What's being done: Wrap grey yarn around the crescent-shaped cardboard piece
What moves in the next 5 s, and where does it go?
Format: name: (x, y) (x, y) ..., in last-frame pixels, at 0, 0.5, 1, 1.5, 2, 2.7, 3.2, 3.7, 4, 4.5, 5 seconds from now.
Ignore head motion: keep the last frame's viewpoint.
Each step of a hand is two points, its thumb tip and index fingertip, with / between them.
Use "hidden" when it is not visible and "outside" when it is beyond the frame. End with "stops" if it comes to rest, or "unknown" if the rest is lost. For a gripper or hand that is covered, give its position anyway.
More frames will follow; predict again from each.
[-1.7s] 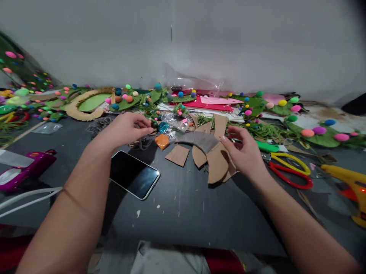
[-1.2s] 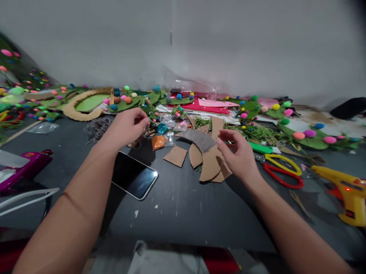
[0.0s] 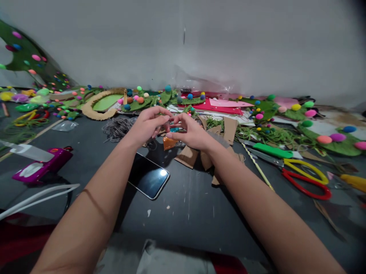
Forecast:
long strand of grey yarn: (171, 124) (168, 119) (203, 112) (224, 125) (234, 158) (240, 155) (311, 139) (281, 140) (313, 132) (296, 132) (242, 158)
tangled pile of grey yarn: (120, 128) (117, 129) (115, 132) (118, 132) (125, 137) (116, 133) (120, 136) (132, 141) (135, 140) (135, 139) (129, 134)
left hand: (170, 119)/(171, 117) (156, 112)/(155, 112) (149, 114)/(148, 117) (145, 119)/(144, 119) (140, 119)/(138, 119) (143, 120)/(142, 120) (137, 119)/(135, 119) (135, 118)/(134, 118) (135, 120)/(133, 120) (134, 119)/(132, 120) (143, 116)/(140, 114)
right hand: (166, 137)/(172, 126) (175, 124)/(183, 130) (289, 88)/(272, 114) (305, 123)/(303, 133) (297, 139)/(292, 136) (256, 132)/(258, 139) (324, 118)/(327, 132) (260, 143)/(260, 142) (260, 142)/(260, 140) (291, 129)/(287, 135) (239, 145)/(244, 153)

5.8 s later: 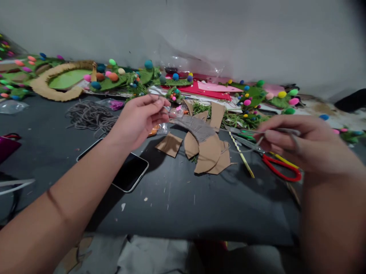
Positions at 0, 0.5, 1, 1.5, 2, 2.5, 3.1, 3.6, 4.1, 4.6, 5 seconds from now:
cardboard crescent partly wrapped in grey yarn: (208, 137) (208, 137) (208, 137) (208, 137) (208, 137) (208, 137) (208, 137) (208, 137) (207, 136) (197, 115) (203, 117)
long strand of grey yarn: (246, 146) (233, 163) (220, 167) (211, 166) (212, 168) (212, 167) (208, 167) (206, 170) (207, 167) (206, 165) (197, 164)
left hand: (168, 103)/(168, 105) (163, 92)/(165, 99) (192, 136)/(191, 148) (203, 152)/(193, 163) (188, 127)/(182, 139) (197, 142)/(189, 149) (196, 140)/(191, 147) (203, 149)/(201, 150) (197, 139)/(196, 132) (188, 131)/(186, 111) (193, 133)/(193, 118)

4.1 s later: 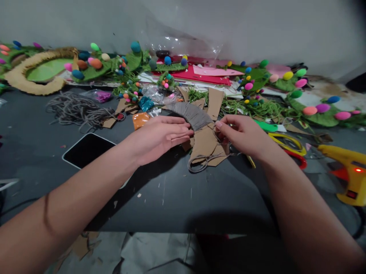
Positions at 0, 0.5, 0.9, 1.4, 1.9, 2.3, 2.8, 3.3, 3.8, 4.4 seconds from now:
cardboard crescent partly wrapped in grey yarn: (202, 126) (190, 101) (196, 104) (204, 110) (202, 114) (196, 112) (196, 115) (199, 121) (203, 131) (196, 155)
long strand of grey yarn: (205, 160) (204, 157) (192, 157) (192, 161) (193, 158) (196, 158) (197, 159) (223, 145) (225, 150) (201, 149)
left hand: (191, 129)/(190, 122) (181, 121)/(179, 97) (186, 123)/(186, 105) (199, 129)/(197, 117) (192, 124)/(194, 116) (188, 121)/(185, 117) (189, 123)/(188, 119) (193, 134)/(177, 134) (196, 147)/(189, 150) (202, 162)/(185, 143)
right hand: (216, 124)/(219, 134) (228, 116)/(230, 124) (210, 132)/(206, 131) (200, 134)/(200, 138) (204, 127)/(208, 133) (211, 122)/(217, 126) (211, 122)/(213, 124) (213, 118)/(214, 123) (212, 121)/(216, 134) (198, 148)/(205, 152)

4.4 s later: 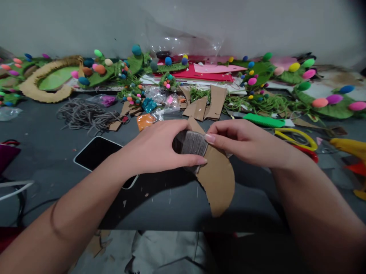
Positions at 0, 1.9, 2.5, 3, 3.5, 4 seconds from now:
cardboard crescent partly wrapped in grey yarn: (201, 154) (187, 120) (182, 116) (182, 117) (191, 134) (198, 154)
long strand of grey yarn: (206, 148) (193, 159) (193, 157) (194, 158) (191, 162) (202, 150)
left hand: (207, 160)/(190, 142) (192, 115)/(189, 112) (183, 106)/(180, 108) (184, 110)/(181, 110) (198, 138)/(192, 138) (205, 161)/(199, 156)
right hand: (203, 146)/(210, 150) (202, 134)/(198, 130) (209, 136)/(207, 136) (213, 136)/(212, 137) (209, 150)/(204, 150) (210, 152)/(207, 150)

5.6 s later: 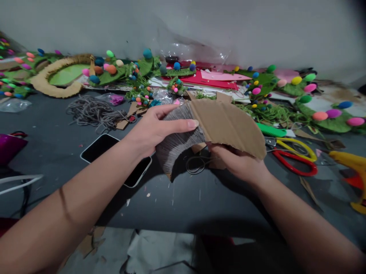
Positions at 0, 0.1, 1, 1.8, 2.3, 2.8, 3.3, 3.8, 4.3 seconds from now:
cardboard crescent partly wrapped in grey yarn: (194, 126) (194, 126) (203, 161) (207, 170) (197, 128) (188, 116) (189, 133) (203, 160) (206, 167)
long strand of grey yarn: (197, 162) (197, 162) (211, 155) (213, 155) (205, 158) (197, 162) (197, 162) (210, 160) (209, 158)
left hand: (197, 124)/(195, 117) (197, 123)/(195, 116) (208, 166)/(204, 158) (211, 176)/(206, 167) (201, 129)/(199, 119) (191, 113)/(188, 108) (193, 134)/(189, 131) (208, 164)/(204, 158) (207, 177)/(205, 163)
right hand: (208, 145)/(200, 150) (206, 145)/(200, 150) (223, 153)/(219, 151) (214, 151)/(219, 150) unknown

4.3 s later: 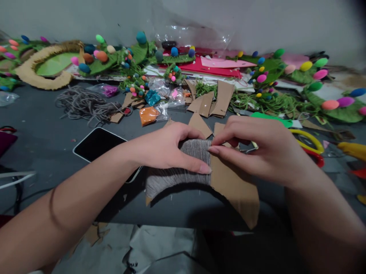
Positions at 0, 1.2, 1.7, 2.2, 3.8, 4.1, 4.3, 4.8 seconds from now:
cardboard crescent partly wrapped in grey yarn: (206, 161) (214, 176) (199, 117) (185, 114) (205, 145) (194, 120) (187, 109) (186, 120)
long strand of grey yarn: (209, 151) (218, 147) (206, 152) (197, 156) hidden (197, 157) stops
left hand: (208, 171)/(206, 157) (220, 185)/(214, 171) (204, 115)/(199, 112) (193, 112)/(192, 111) (211, 148)/(207, 141) (200, 119)/(199, 109) (193, 106)/(191, 99) (195, 118)/(193, 117)
right hand: (216, 151)/(216, 152) (211, 136)/(215, 135) unknown

